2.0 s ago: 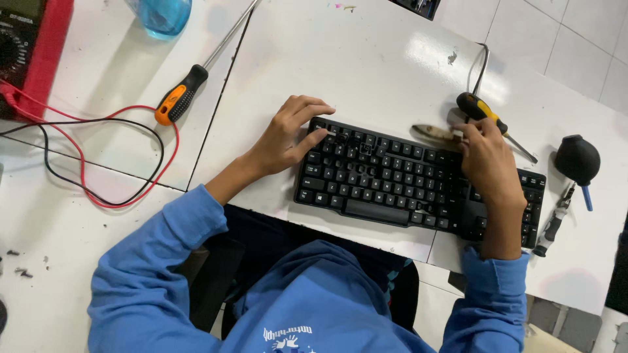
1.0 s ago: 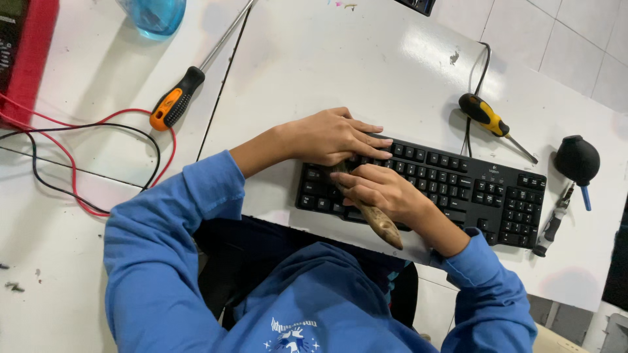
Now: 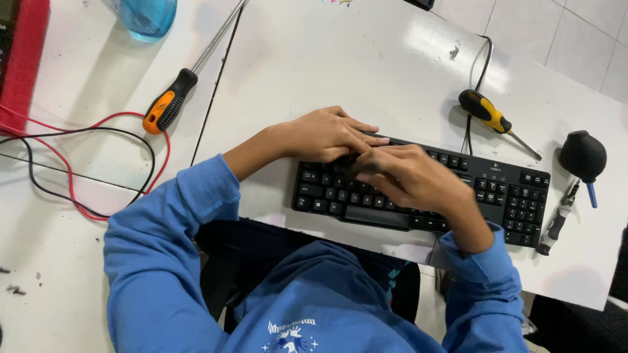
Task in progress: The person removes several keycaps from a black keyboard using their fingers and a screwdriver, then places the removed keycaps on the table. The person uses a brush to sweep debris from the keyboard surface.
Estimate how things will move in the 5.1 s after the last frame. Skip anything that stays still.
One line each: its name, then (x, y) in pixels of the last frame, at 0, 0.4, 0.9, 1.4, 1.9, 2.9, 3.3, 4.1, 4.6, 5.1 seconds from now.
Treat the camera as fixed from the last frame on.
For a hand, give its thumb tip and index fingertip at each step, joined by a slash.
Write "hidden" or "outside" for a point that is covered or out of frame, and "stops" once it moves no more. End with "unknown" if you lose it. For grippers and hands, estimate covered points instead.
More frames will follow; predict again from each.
wooden-handled paintbrush: (378, 179) (368, 180) (360, 132) (398, 125) (405, 124) stops
left hand: (349, 147)/(376, 162) (349, 148)/(374, 162) (349, 149)/(356, 158) (351, 149)/(384, 157) (362, 136)/(384, 127) (333, 116)/(339, 119) (334, 118)/(340, 119) (335, 120)/(339, 119) (337, 123)/(340, 121) (337, 126)/(338, 122)
right hand: (361, 178)/(361, 174) (349, 178)/(349, 177) (369, 160)/(371, 146) (405, 156)/(411, 151) (422, 124)/(419, 112) (373, 177)/(370, 172) (373, 175)/(369, 171) (371, 176)/(371, 178) (371, 175)/(380, 189) (366, 154)/(366, 146)

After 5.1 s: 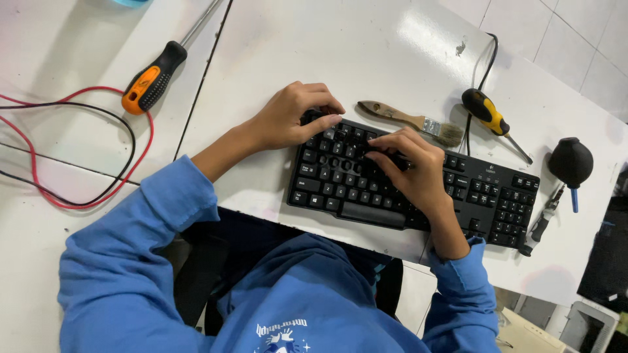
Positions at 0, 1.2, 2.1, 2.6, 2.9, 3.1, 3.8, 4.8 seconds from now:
black keycap: (369, 148) (362, 163) (362, 164) (360, 165) (360, 165) (360, 165) hidden hidden
right hand: (369, 151)/(370, 143) (364, 172)/(363, 175) (361, 172)/(363, 174) (361, 173)/(358, 174) (362, 172)/(361, 176) (361, 171)/(365, 178) (359, 173)/(365, 185) (365, 170)/(358, 170)

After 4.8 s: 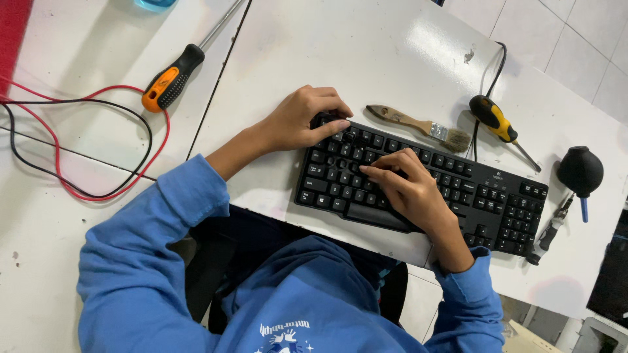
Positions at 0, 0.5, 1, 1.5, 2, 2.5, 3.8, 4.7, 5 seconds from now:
left hand: (349, 125)/(349, 120) (365, 173)/(362, 168) (361, 186)/(366, 173) (367, 188)/(362, 178) (370, 189)/(355, 180) (361, 145)/(371, 121) (357, 174)/(360, 174) (356, 175)/(365, 169) (366, 171)/(365, 166)
right hand: (372, 172)/(365, 172) (395, 163)/(386, 158) (378, 177)/(375, 175) (371, 185)/(378, 186) (367, 181)/(379, 189) (376, 178)/(377, 181) (381, 181)/(380, 182) (379, 181)/(380, 183) (380, 180)/(382, 175)

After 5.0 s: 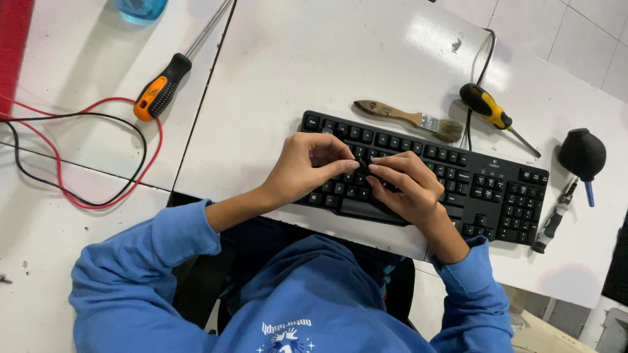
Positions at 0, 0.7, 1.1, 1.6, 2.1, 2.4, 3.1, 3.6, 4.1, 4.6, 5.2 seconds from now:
black keycap: (359, 164) (344, 151) (343, 160) (343, 165) hidden hidden hidden hidden hidden hidden hidden
black keycap: hidden hidden hidden hidden hidden hidden (340, 132) (340, 132) (362, 152) (359, 165) (340, 161)
left hand: (354, 165)/(353, 160) (338, 155)/(337, 151) (337, 156)/(335, 157) (340, 166)/(338, 163) (341, 166)/(342, 165) (344, 174)/(343, 166) (344, 190)/(338, 174) (338, 143)/(338, 111) (350, 146)/(355, 146) (357, 163)/(368, 159) (344, 150)/(350, 130)
right hand: (369, 173)/(369, 168) (347, 164)/(345, 160) (349, 164)/(346, 160) (347, 166)/(346, 165) (348, 166)/(347, 164) (349, 168)/(351, 168) (338, 180)/(348, 186) (343, 168)/(348, 173) (366, 159)/(371, 146) (359, 174)/(368, 153) (343, 165)/(344, 158)

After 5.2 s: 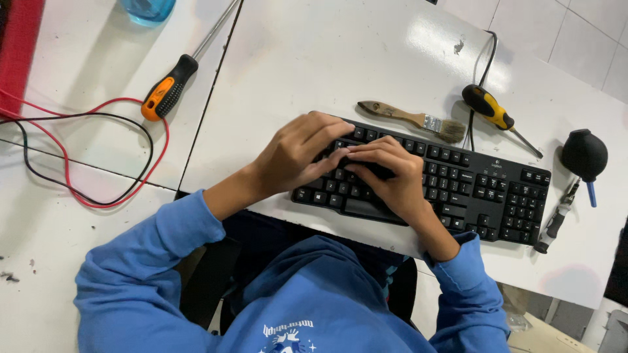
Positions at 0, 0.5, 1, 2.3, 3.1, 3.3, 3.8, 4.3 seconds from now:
left hand: (349, 149)/(354, 129) (335, 153)/(333, 134) (334, 162)/(335, 154) (337, 193)/(336, 170) (331, 163)/(330, 158) (333, 170)/(332, 163) (341, 197)/(340, 168) (334, 181)/(336, 155)
right hand: (347, 164)/(348, 157) (341, 165)/(339, 165) (341, 161)/(337, 155) (336, 171)/(342, 176) (340, 163)/(336, 163) (339, 164)/(339, 166) (338, 171)/(344, 176) (341, 163)/(336, 162)

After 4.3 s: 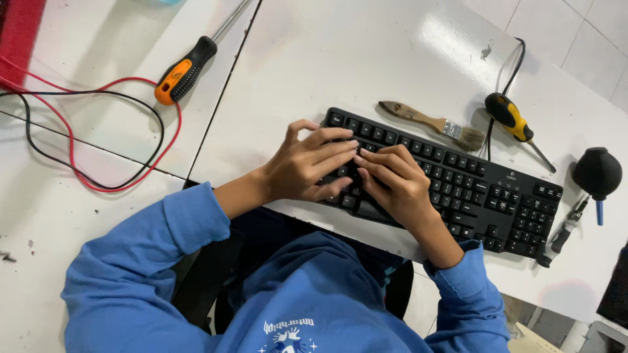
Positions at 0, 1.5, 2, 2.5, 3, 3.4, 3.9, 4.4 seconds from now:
black keycap: hidden hidden hidden (350, 132) (347, 145) (339, 142) (336, 136) (335, 135)
left hand: (351, 182)/(355, 155) (354, 201)/(350, 169) (337, 133)/(346, 101) (347, 138)/(350, 130) (343, 150)/(348, 130) (338, 132)/(342, 123) (331, 130)/(337, 126) (332, 134)/(338, 129)
right hand: (360, 164)/(355, 163) (353, 168)/(359, 175) (388, 163)/(375, 165) (367, 167)/(362, 165) (347, 158)/(348, 149) (343, 156)/(346, 144) (343, 159)/(344, 152) (340, 159)/(342, 158)

